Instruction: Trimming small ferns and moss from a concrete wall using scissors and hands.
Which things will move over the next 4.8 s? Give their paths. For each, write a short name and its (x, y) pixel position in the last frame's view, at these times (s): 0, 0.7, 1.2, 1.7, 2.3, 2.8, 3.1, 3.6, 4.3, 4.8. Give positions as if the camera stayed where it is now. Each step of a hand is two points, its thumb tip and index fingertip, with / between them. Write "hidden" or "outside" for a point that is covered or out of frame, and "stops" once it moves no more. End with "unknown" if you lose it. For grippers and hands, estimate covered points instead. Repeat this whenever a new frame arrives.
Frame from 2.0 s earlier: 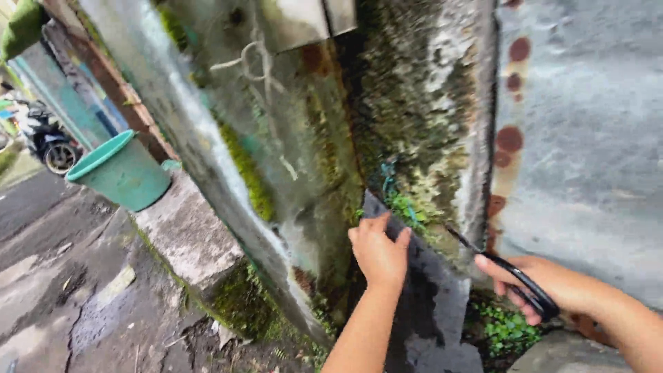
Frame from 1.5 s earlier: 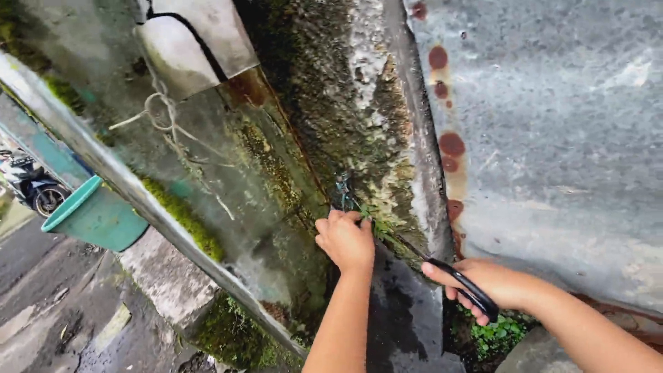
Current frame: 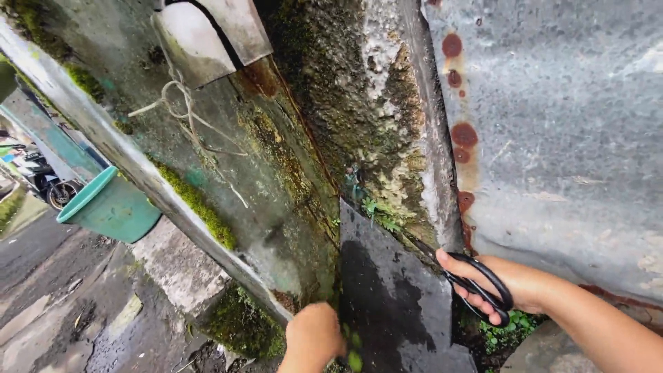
black-handled scissors: (464, 278) (472, 269) (470, 266) (442, 263) (426, 253) (434, 241) (442, 242) (441, 265) (399, 243) (462, 282)
broken dark gray tile: (394, 300) (411, 306) (409, 310) (387, 328) (396, 313) (394, 298) stops
small green fern sprig: (386, 217) (386, 217) (386, 217) (386, 217) (386, 217) (386, 217) (380, 205) (355, 201) (357, 205) (353, 302)
left hand: (338, 349)/(332, 334) (424, 273)/(411, 247) (414, 273)/(400, 251) (409, 318)/(385, 292) (399, 249)/(391, 249) (398, 230)/(389, 226) (381, 214)/(366, 200) (362, 203)/(359, 208) (364, 207)/(363, 208) (354, 307)/(346, 312)
right hand: (435, 250)/(465, 295) (440, 246)/(469, 291) (443, 245)/(470, 288) (409, 238)/(439, 278) (401, 250)/(442, 267) (417, 243)/(449, 259) (418, 243)/(455, 265) (410, 247)/(438, 285) (402, 203)/(390, 254) (440, 251)/(473, 306)

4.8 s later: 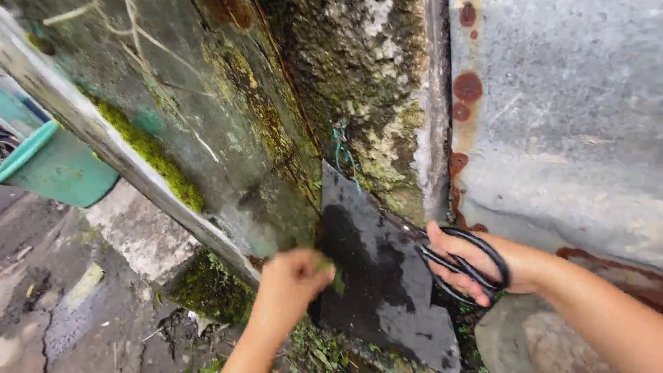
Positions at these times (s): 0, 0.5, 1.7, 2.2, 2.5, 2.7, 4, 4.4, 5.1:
black-handled scissors: (448, 255) (546, 294) outside hidden hidden hidden outside stops
large flat stone: (544, 340) (544, 340) (586, 368) outside outside stops
left hand: (332, 279)/(323, 285) outside outside/(450, 344) outside/(522, 361) outside/(539, 368) outside/(505, 362) outside (421, 356)/(423, 352) (396, 344)/(407, 340)
right hand: (427, 223)/(455, 279) (510, 277)/(553, 308) outside unknown

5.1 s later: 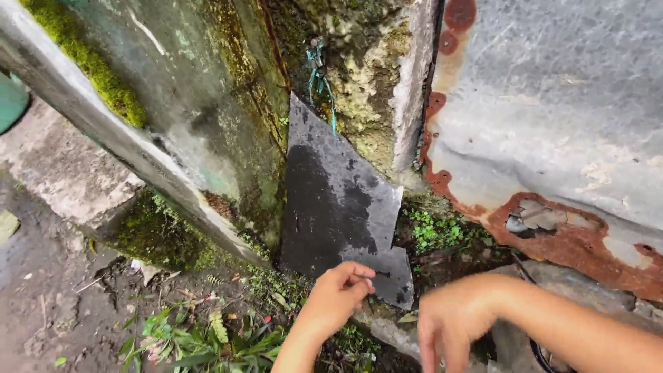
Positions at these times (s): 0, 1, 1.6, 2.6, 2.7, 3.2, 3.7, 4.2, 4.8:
clump of small green weeds: hidden (421, 217) outside hidden hidden hidden hidden hidden hidden
left hand: (364, 283)/(374, 279) (371, 285)/(379, 283) (371, 298)/(384, 295) (373, 302)/(378, 299) (372, 301)/(377, 299) (363, 298)/(373, 295) (361, 301)/(367, 297) stops
right hand: (447, 369)/(430, 367) (445, 246)/(427, 247) (399, 353)/(390, 355) (463, 245)/(447, 245) (455, 252)/(441, 254) (440, 256)/(429, 262) (433, 229)/(418, 227) (432, 284)/(426, 294) (460, 238)/(447, 218)

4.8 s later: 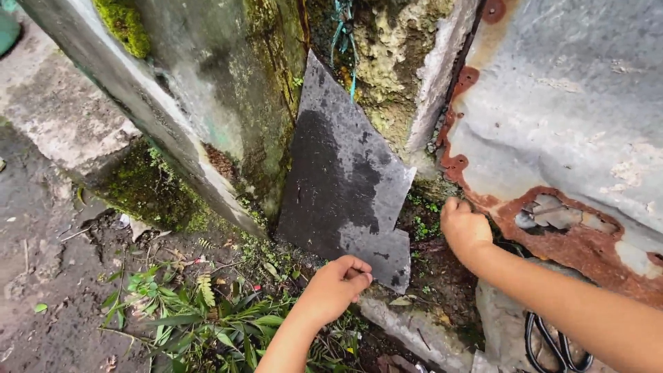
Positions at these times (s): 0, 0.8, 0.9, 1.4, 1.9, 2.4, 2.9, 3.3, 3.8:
left hand: (368, 276)/(371, 275) (373, 283)/(376, 285) (372, 285)/(374, 287) (364, 287)/(365, 289) (369, 289)/(369, 287) (369, 282)/(372, 282) (364, 279)/(368, 278) (374, 281)/(375, 280) (372, 280)/(374, 277)
right hand: (464, 226)/(454, 205) (429, 247)/(426, 240) (425, 229)/(420, 214) (425, 223)/(418, 223) (413, 286)/(416, 291) (441, 228)/(425, 215) (439, 222)/(420, 216) (418, 300)/(414, 303) (435, 284)/(435, 290)

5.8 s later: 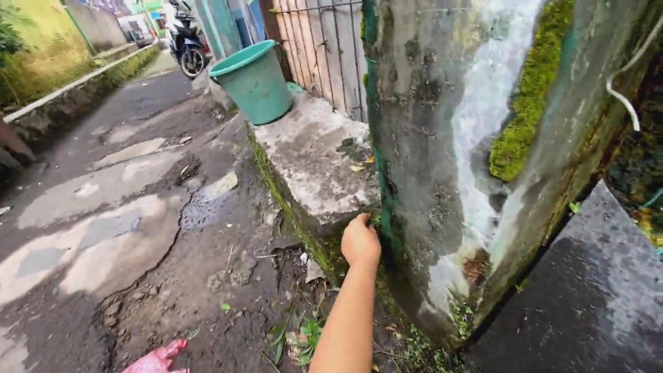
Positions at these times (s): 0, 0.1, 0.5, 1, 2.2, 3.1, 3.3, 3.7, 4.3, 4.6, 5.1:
black-handled scissors: hidden hidden hidden (452, 372) (375, 279) (386, 293) (386, 285) (387, 284) (385, 289) (394, 304) (401, 308)
left hand: (372, 230)/(372, 221) (374, 225)/(374, 221) (362, 233)/(367, 232) (373, 251)/(363, 245) (363, 249)/(363, 248) (371, 249)/(367, 240) (375, 241)/(371, 235) (373, 242)/(371, 240) (368, 256)/(365, 254) (366, 264)/(369, 269) (379, 253)/(375, 252)

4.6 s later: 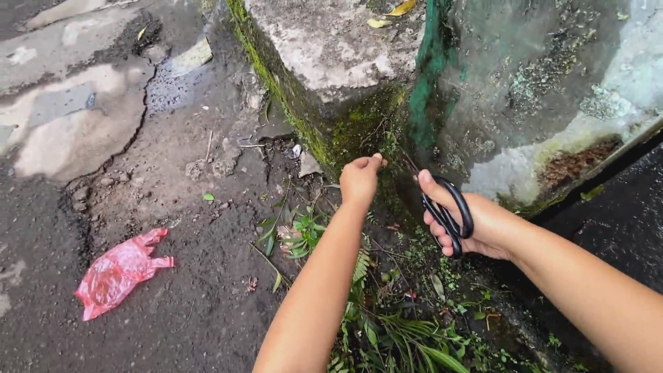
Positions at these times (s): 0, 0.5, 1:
black-handled scissors: (441, 207) (447, 212) (415, 184)
left hand: (381, 156)/(384, 162) (398, 144)/(393, 142) (381, 143)/(385, 144)
right hand: (418, 172)/(425, 225) (424, 182)/(431, 231) (391, 147)/(403, 193)

